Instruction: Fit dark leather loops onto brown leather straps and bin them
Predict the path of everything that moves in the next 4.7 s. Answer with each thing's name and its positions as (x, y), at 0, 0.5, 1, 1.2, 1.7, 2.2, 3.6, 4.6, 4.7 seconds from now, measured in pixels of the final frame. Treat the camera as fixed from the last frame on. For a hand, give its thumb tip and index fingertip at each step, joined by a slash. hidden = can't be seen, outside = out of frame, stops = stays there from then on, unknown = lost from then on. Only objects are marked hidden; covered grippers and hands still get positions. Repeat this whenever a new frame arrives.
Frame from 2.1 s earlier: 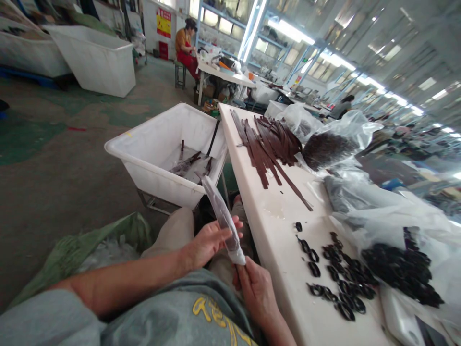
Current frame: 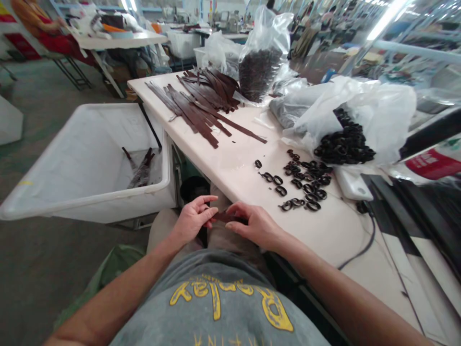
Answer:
brown leather strap: (232, 219) (232, 218) hidden hidden hidden hidden (242, 210) (228, 210) (228, 211)
dark leather loop: hidden hidden hidden hidden (289, 166) (288, 161) (233, 204) (221, 202) (221, 202)
left hand: (220, 209)/(218, 202) (230, 212)/(218, 195) (226, 193)/(219, 183) (246, 173)/(244, 170) (288, 169)/(292, 169) (290, 162)/(288, 157) (232, 209)/(229, 195) (222, 204)/(216, 193) (223, 205)/(217, 193)
right hand: (228, 225)/(227, 220) (226, 222)/(227, 218) (229, 220)/(232, 221) (228, 224)/(231, 224) (228, 224)/(229, 223) (229, 220)/(230, 220) (231, 210)/(232, 213) (225, 219)/(231, 219) (225, 219)/(231, 221)

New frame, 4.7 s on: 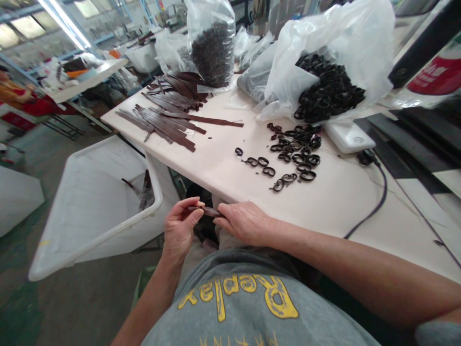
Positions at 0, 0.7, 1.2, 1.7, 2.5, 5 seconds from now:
brown leather strap: (213, 212) (211, 214) (210, 215) (204, 211) (204, 208) hidden
clear plastic sleeve: hidden hidden hidden (221, 216) (211, 213) hidden
left hand: (203, 210)/(195, 199) (201, 215)/(195, 201) (204, 215)/(200, 203) (195, 210)/(191, 196) (239, 252)/(235, 227) unknown
right hand: (214, 222)/(223, 220) (213, 225)/(223, 221) (213, 227)/(221, 223) (211, 229)/(216, 218) (219, 223)/(223, 230) (240, 124)/(240, 121)

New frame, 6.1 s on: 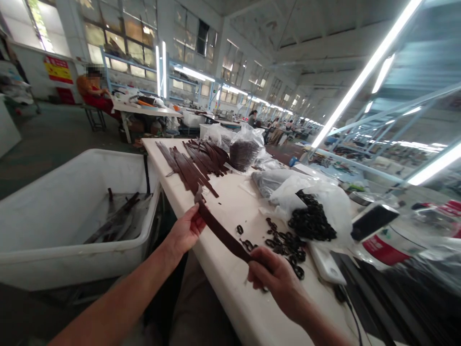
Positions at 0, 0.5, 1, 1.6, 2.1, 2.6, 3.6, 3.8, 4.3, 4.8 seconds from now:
brown leather strap: (225, 236) (270, 280) outside outside outside outside outside outside outside outside
dark leather loop: hidden hidden hidden hidden hidden hidden hidden hidden (271, 229) (253, 239)
left hand: (199, 207)/(203, 205) (202, 234)/(198, 242) (270, 334)/(269, 322) (223, 297)/(221, 295) (225, 298)/(223, 273) (220, 295)/(218, 269) (220, 304)/(225, 309) (239, 264)/(238, 268) (271, 234)/(274, 236) (254, 243)/(253, 232)

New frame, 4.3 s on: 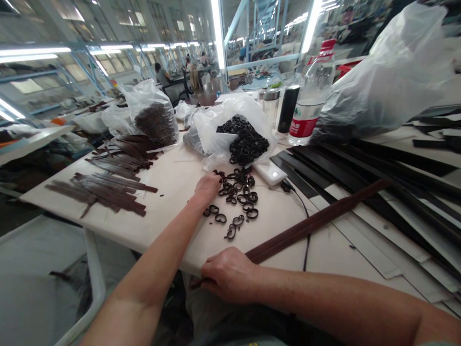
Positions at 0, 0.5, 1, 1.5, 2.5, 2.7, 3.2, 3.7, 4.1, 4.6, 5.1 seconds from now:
brown leather strap: (299, 231) (296, 234) (288, 243) (289, 243) (290, 258) (291, 260) (284, 265) (282, 266) (280, 266) (221, 258) (210, 257)
dark leather loop: (218, 179) (192, 211) (180, 267) (192, 271) (186, 276) (189, 278) (173, 277) (198, 285) (199, 284) (156, 272) hidden
left hand: (220, 184)/(224, 183) (192, 215)/(191, 203) (177, 274)/(177, 259) (192, 276)/(193, 262) (183, 280)/(183, 269) (192, 284)/(191, 272) (171, 280)/(171, 270) (199, 293)/(197, 279) (201, 292)/(198, 278) (152, 280)/(155, 263) (170, 325)/(171, 308)
right hand: (204, 287)/(211, 283) (199, 270)/(205, 271) (198, 268)/(200, 270) (197, 270)/(201, 273) (201, 284)/(211, 273) (200, 289)/(207, 283) (200, 285)/(210, 274) (198, 295)/(203, 295) (194, 296)/(205, 289) (185, 337)/(178, 324) (240, 202)/(237, 199)

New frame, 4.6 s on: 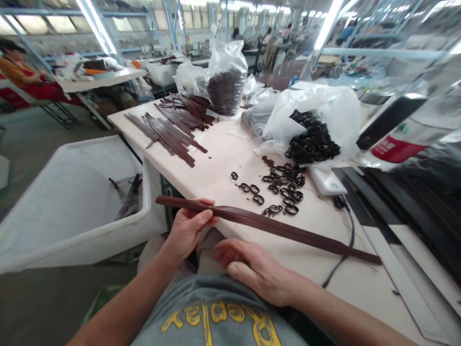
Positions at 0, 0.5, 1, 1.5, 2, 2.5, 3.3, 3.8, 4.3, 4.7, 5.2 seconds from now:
brown leather strap: (270, 226) (264, 220) (275, 260) (273, 272) (279, 255) (267, 238) (262, 236) (270, 238) (278, 241) (285, 243) (292, 254)
clear plastic sleeve: hidden hidden hidden hidden hidden hidden hidden hidden (274, 147) (262, 164) (273, 213)
left hand: (212, 212)/(210, 203) (205, 250)/(214, 239) (200, 222)/(224, 214) (240, 234)/(245, 225) (225, 192)/(227, 191) (203, 158)/(200, 164) (253, 160)/(251, 162) (259, 149)/(254, 138) (265, 153)/(260, 158) (250, 181)/(239, 187) (267, 236)/(260, 239)
right hand: (228, 261)/(218, 252) (323, 188)/(313, 186) (301, 265)/(311, 291) (260, 260)/(262, 273) (267, 233)/(264, 247) (264, 234)/(261, 249) (272, 238)/(267, 256) unknown

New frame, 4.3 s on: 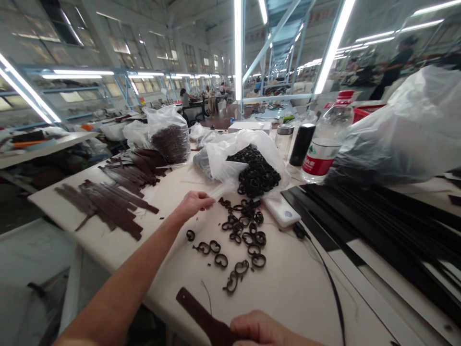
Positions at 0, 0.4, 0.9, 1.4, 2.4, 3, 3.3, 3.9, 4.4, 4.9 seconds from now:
brown leather strap: (241, 345) outside outside outside outside (272, 344) outside (263, 345) outside outside
clear plastic sleeve: (222, 190) (203, 226) (229, 291) (232, 256) (224, 246) (231, 247) (229, 256) (228, 253) (231, 242) (229, 243)
left hand: (214, 200)/(212, 206) (190, 257)/(182, 268) (227, 340)/(224, 344) (170, 268)/(164, 251) (215, 247)/(213, 254) (217, 273)/(215, 255) (161, 234)/(156, 202) (167, 245)/(169, 208) (222, 265)/(219, 268) (230, 266)/(229, 262)

